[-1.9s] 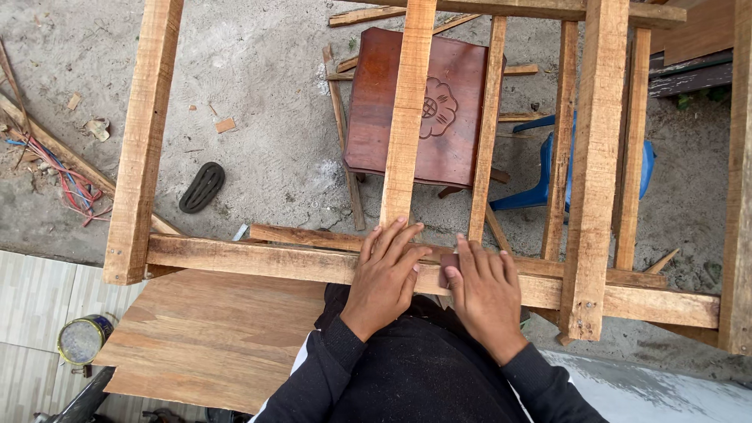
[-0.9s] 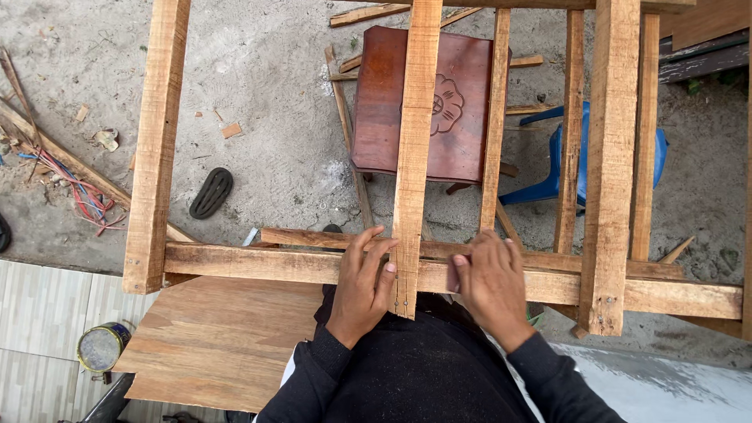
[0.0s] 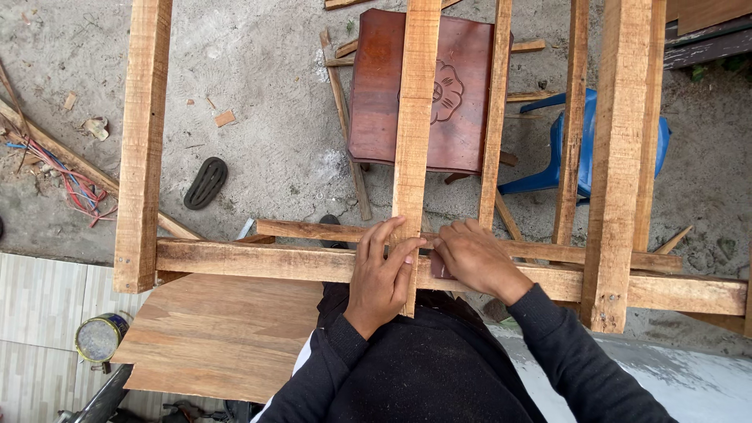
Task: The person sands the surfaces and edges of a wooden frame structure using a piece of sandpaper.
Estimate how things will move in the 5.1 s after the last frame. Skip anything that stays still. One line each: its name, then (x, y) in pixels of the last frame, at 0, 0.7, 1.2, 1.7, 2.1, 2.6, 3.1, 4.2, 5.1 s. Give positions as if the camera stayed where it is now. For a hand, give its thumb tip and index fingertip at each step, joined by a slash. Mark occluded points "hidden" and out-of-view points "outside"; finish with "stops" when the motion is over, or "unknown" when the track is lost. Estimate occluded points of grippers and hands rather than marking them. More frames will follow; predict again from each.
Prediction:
reddish-brown sandpaper piece: (439, 266) (440, 263) (436, 266) (446, 276) (437, 273) (416, 268) (375, 273) (308, 254) (308, 253)
left hand: (409, 257)/(420, 242) (408, 254)/(419, 240) (409, 254)/(422, 241) (408, 255)/(422, 242) (368, 246)/(375, 233) (363, 264)/(366, 247) (349, 264)/(355, 244) (272, 249)/(282, 237) (238, 231)/(244, 231)
right hand: (432, 247)/(444, 252) (433, 245)/(443, 263) (433, 252)/(442, 258) (447, 255)/(457, 250) (444, 253)/(453, 253) (427, 245)/(429, 253) (368, 255)/(382, 244) (302, 238)/(323, 231) (297, 257)/(309, 240)

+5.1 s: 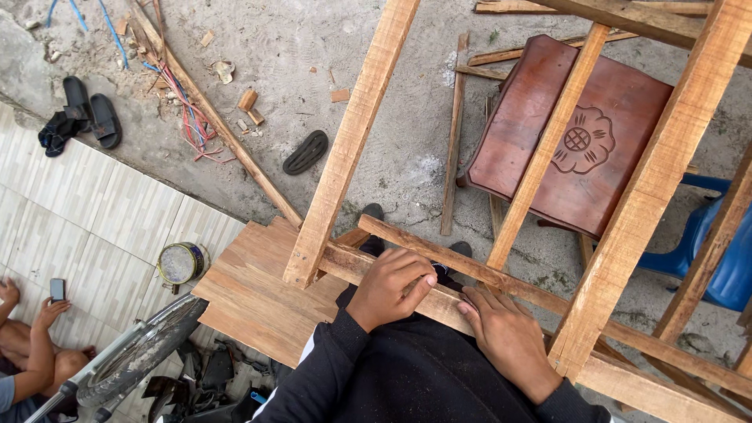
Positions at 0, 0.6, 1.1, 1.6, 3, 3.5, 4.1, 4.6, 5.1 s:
reddish-brown sandpaper piece: (466, 305) (394, 277) (377, 268) (377, 269) (365, 280) (358, 263) (328, 255) (318, 269) (301, 246)
left hand: (433, 279)/(431, 276) (373, 247)/(373, 245) (351, 255)/(356, 251) (365, 256)/(361, 253) (316, 261)/(322, 265) (311, 261)/(310, 264) (353, 237)/(356, 236) (342, 229)/(341, 227) (330, 221)/(331, 220)
right hand: (459, 308)/(465, 289) (387, 283)/(400, 264) (371, 274)/(385, 252) (371, 273)/(383, 251) (342, 262)/(357, 243) (363, 257)/(383, 245) (315, 252)/(334, 238) (309, 245)/(334, 237) (293, 235)/(329, 243)

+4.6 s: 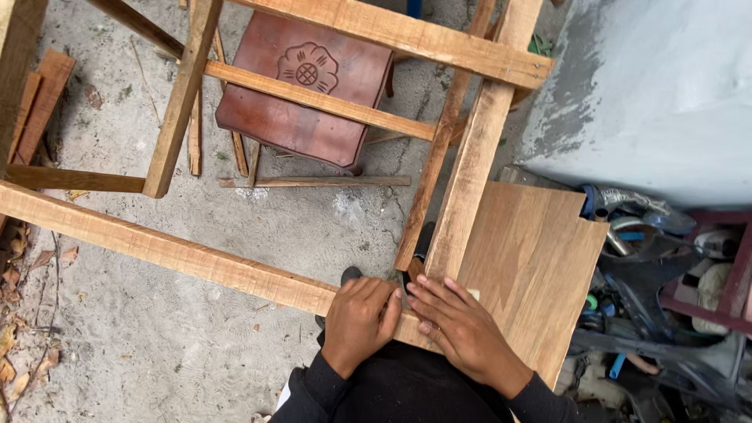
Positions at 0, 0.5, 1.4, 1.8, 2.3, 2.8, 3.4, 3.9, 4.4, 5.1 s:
reddish-brown sandpaper piece: (443, 315) (419, 336) (433, 325) (423, 326) (419, 324) (409, 319) (373, 318) (390, 329) (380, 317) (363, 304)
left hand: (398, 291)/(396, 292) (388, 306)/(387, 305) (400, 311)/(406, 303) (389, 295)/(398, 289) (403, 319)/(410, 302) (388, 321)/(407, 301) (363, 284)/(368, 275) (358, 300)/(371, 289) (359, 295)/(369, 287) (352, 279)/(362, 268)
right hand: (418, 327)/(408, 299) (407, 346)/(413, 305) (422, 319)/(435, 311) (372, 360)/(380, 353) (410, 310)/(426, 315) (395, 318)/(420, 316) (363, 299)/(382, 296) (376, 321)/(405, 308) (382, 306)/(393, 288) (338, 318)/(362, 303)

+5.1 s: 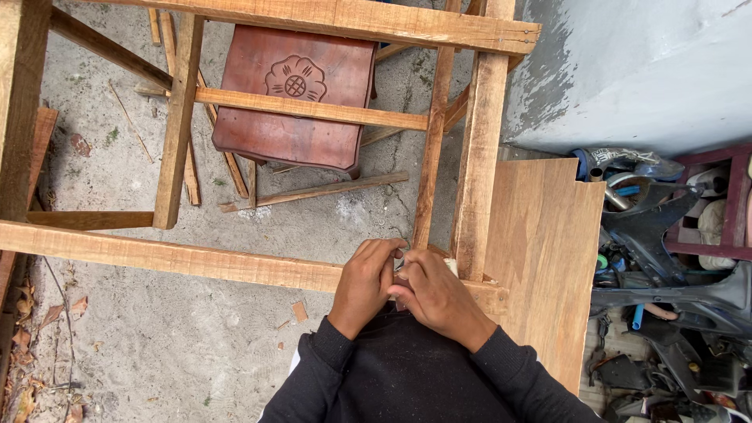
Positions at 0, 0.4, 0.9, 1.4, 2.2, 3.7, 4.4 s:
reddish-brown sandpaper piece: (409, 277) (416, 298) (428, 295) (430, 299) (427, 277) (373, 286) (367, 273)
left hand: (394, 255)/(402, 243) (411, 276)/(413, 268) (405, 288)/(419, 278) (404, 295)/(416, 263) (369, 253)/(367, 246) (343, 260)/(336, 265) (296, 236)/(296, 238)
right hand: (388, 294)/(406, 279) (405, 302)/(411, 287) (425, 292)/(440, 279) (428, 271)/(446, 273) (427, 236)/(441, 260) (378, 240)/(388, 254) (373, 228)/(385, 240)

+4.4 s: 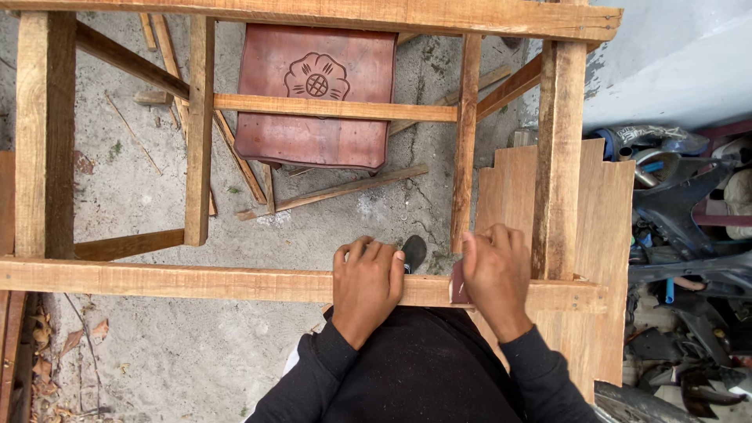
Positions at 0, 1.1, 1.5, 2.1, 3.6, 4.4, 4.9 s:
reddish-brown sandpaper piece: (461, 283) (412, 296) (406, 296) (375, 300) (366, 295) (320, 286) (299, 295)
left hand: (398, 254)/(392, 255) (375, 258)/(364, 267) (372, 267)/(364, 274) (362, 265)/(351, 269) (306, 265)/(305, 263) (264, 257)/(268, 256) (265, 258)/(267, 256)
right hand: (465, 237)/(472, 247) (409, 250)/(421, 262) (409, 250)/(419, 261) (375, 256)/(388, 264) (354, 253)/(372, 262) (320, 238)/(337, 253) (293, 250)/(312, 264)

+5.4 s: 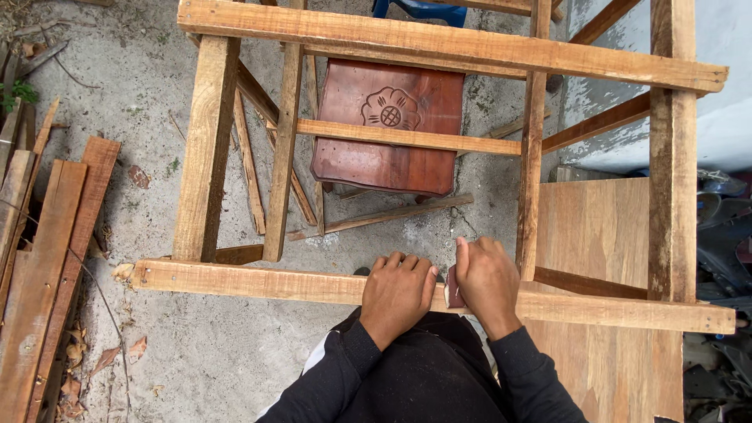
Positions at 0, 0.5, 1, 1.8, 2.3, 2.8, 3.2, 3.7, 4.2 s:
reddish-brown sandpaper piece: (456, 288) (453, 298) (434, 298) (415, 290) (372, 305) (382, 277) (370, 291) (339, 296) (321, 281)
left hand: (434, 270)/(423, 276) (435, 271)/(424, 278) (414, 274)/(407, 274) (361, 266)/(358, 263) (348, 259)/(345, 262) (348, 259)/(343, 263) (349, 258)/(346, 262) (291, 256)/(292, 256) (276, 259)/(272, 269)
right hand: (458, 241)/(465, 259) (447, 250)/(458, 268) (433, 248)/(441, 265) (418, 243)/(426, 266) (365, 261)/(378, 274) (389, 233)/(398, 254) (363, 243)/(377, 260) (334, 248)/(348, 262) (324, 234)/(335, 256)

